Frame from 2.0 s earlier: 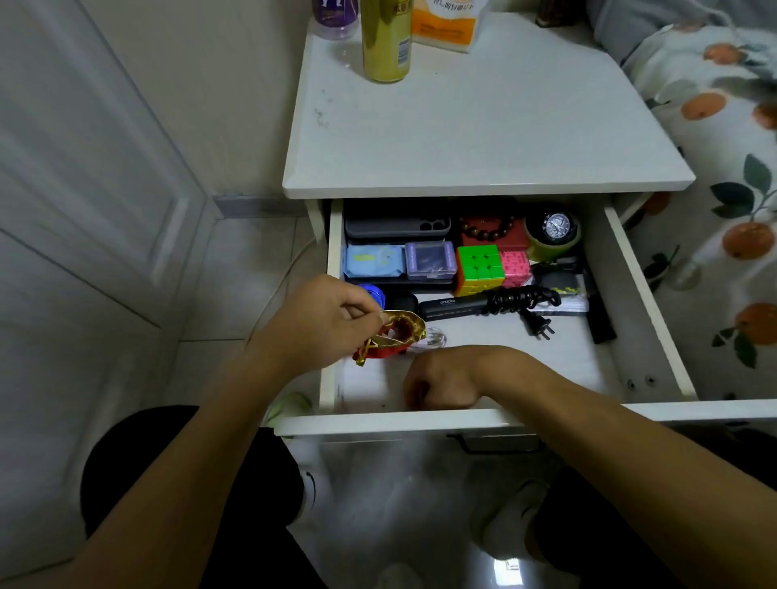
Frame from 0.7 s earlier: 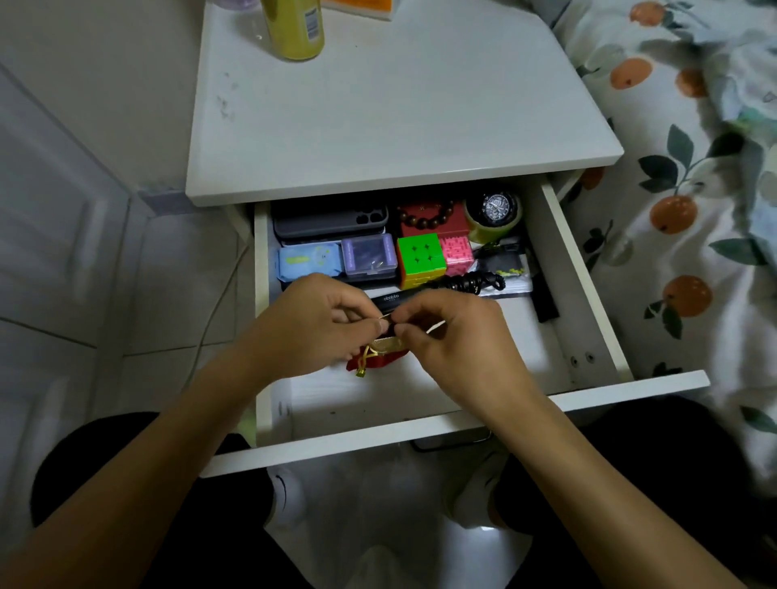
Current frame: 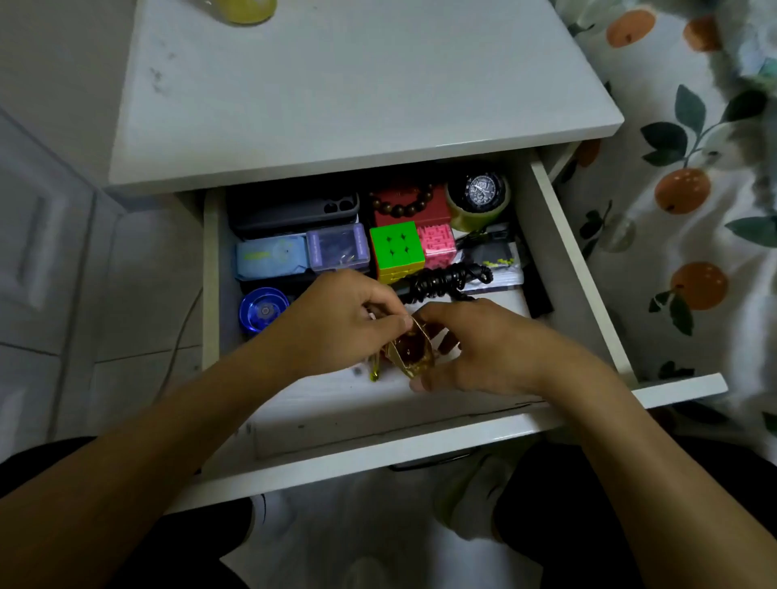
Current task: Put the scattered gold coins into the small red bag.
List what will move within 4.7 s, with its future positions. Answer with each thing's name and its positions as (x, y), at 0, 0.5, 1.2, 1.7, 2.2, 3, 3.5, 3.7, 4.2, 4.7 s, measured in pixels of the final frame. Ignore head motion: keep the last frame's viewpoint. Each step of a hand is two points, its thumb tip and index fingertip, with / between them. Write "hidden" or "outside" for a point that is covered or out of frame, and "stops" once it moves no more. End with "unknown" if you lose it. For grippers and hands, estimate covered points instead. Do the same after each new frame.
small red drawstring bag with gold trim: (410, 350) (424, 334) (403, 334) (411, 345) (459, 309) (502, 247) stops
round black case base: hidden hidden hidden hidden hidden hidden hidden hidden (446, 388) (399, 375)
left hand: (405, 317)/(411, 325) (412, 327)/(404, 318) (352, 322)/(359, 336) (402, 308)/(405, 317) (462, 297)/(452, 299) (519, 369)/(517, 380) (489, 400)/(513, 401) (494, 402)/(509, 392) (455, 391)/(473, 385) (404, 365)/(417, 366)
right hand: (407, 379)/(400, 337) (440, 323)/(445, 334) (473, 317)/(480, 337) (427, 355)/(424, 336) (486, 307)/(497, 300) (573, 304)/(553, 298) (534, 320)/(516, 313) (522, 321)/(505, 311) (492, 335)/(475, 328) (487, 396)/(473, 401)

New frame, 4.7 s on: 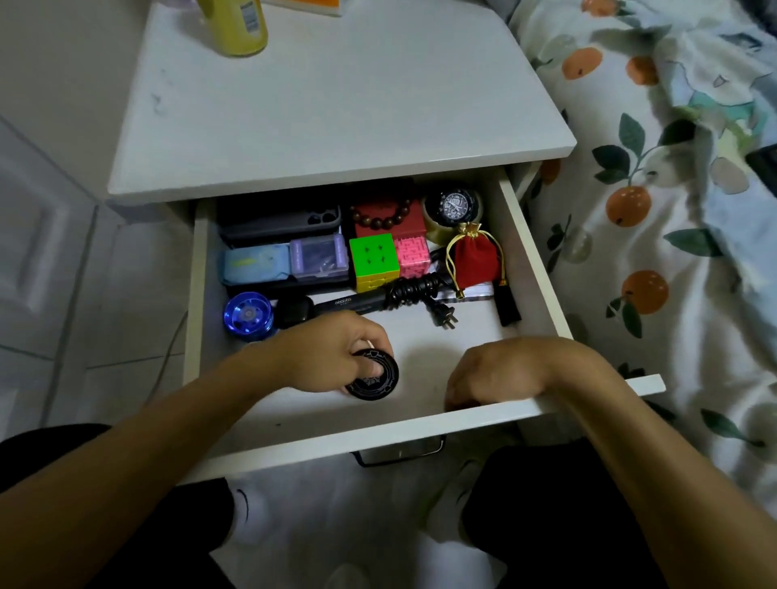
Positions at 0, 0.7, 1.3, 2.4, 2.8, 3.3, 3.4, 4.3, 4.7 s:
round black case base: (373, 374) (421, 361) (410, 362) (331, 331) (318, 306) hidden hidden hidden hidden
round black lid with white emblem: hidden hidden (463, 384) (321, 331) (305, 304) (290, 264) (288, 258) (271, 213) (268, 212)
left hand: (378, 365)/(389, 366) (427, 352)/(428, 358) (415, 351)/(421, 351) (304, 319)/(306, 292) (293, 305)/(295, 302) (272, 226)/(274, 227) (275, 228)/(279, 230) (296, 287)/(293, 225) (293, 284)/(293, 225)
right hand: (453, 394)/(444, 400) (468, 382)/(457, 398) (463, 385)/(448, 389) (342, 308)/(338, 311) (339, 293)/(334, 301) (372, 293)/(366, 303) (362, 297)/(359, 309) (348, 302)/(350, 316) (346, 306)/(350, 319)

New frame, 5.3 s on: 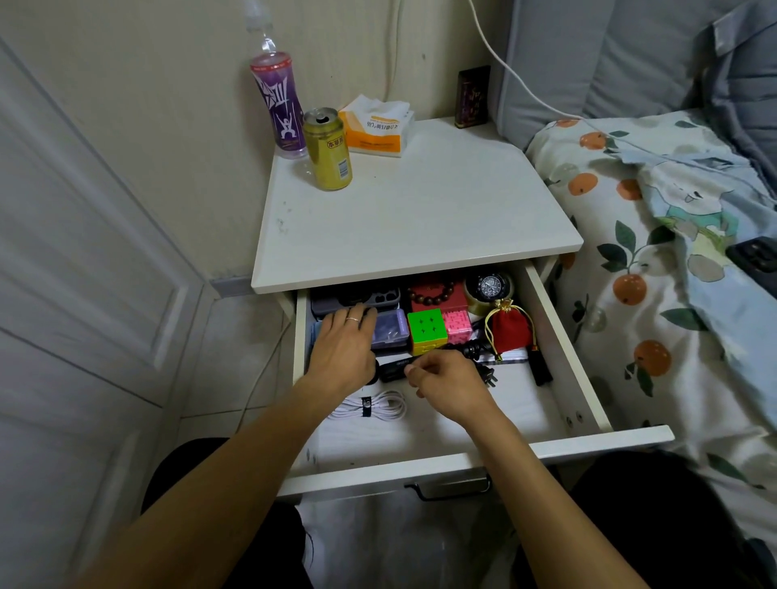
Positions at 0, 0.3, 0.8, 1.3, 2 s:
white nightstand drawer: (441, 378) (441, 378) (441, 378) (434, 390) (422, 324)
left hand: (365, 354)/(370, 308) (360, 345)/(369, 299) (348, 376)/(367, 367) (353, 449)/(370, 446) (352, 375)/(353, 367)
right hand: (405, 364)/(408, 376) (406, 365)/(409, 376) (432, 365)/(424, 367) (434, 450)/(424, 437) (448, 372)/(441, 366)

